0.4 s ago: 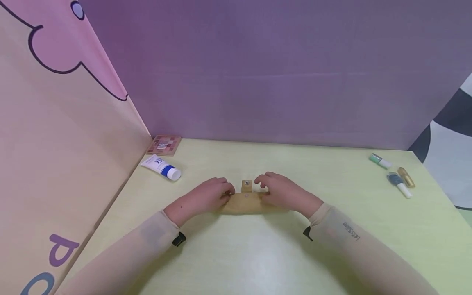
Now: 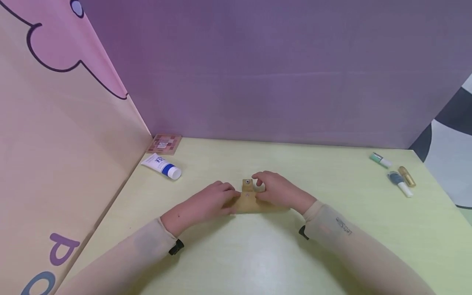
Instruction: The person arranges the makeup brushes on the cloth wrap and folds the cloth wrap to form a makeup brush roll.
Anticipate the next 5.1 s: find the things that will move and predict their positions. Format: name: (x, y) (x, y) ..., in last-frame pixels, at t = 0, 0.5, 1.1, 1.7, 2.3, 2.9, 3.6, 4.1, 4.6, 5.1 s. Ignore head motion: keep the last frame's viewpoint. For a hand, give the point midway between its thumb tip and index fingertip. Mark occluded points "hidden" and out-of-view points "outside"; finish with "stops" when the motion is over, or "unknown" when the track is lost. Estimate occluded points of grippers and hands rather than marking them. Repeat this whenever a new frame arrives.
right hand: (247, 185) (246, 185) (245, 189) (246, 194) (246, 197) (246, 201) (246, 202) (247, 199) (249, 199) (260, 195)

